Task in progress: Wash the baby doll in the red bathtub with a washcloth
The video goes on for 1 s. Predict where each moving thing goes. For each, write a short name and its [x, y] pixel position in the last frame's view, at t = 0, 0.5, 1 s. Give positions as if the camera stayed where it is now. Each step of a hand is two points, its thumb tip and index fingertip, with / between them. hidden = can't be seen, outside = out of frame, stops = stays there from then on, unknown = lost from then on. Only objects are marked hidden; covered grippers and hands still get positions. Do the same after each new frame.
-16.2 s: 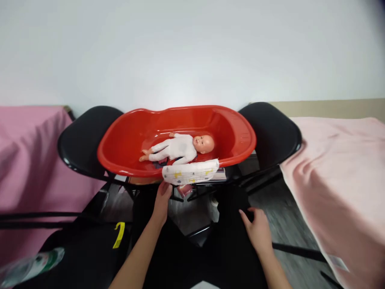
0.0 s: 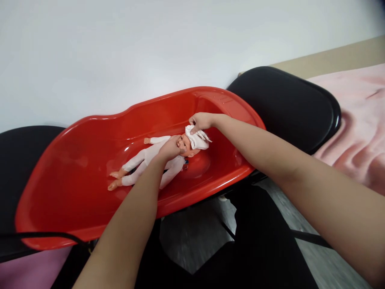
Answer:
white patterned washcloth: [197, 138] [197, 140] [196, 129]
right hand: [192, 137]/[194, 129] [192, 140]/[194, 132] [194, 128]/[194, 128]

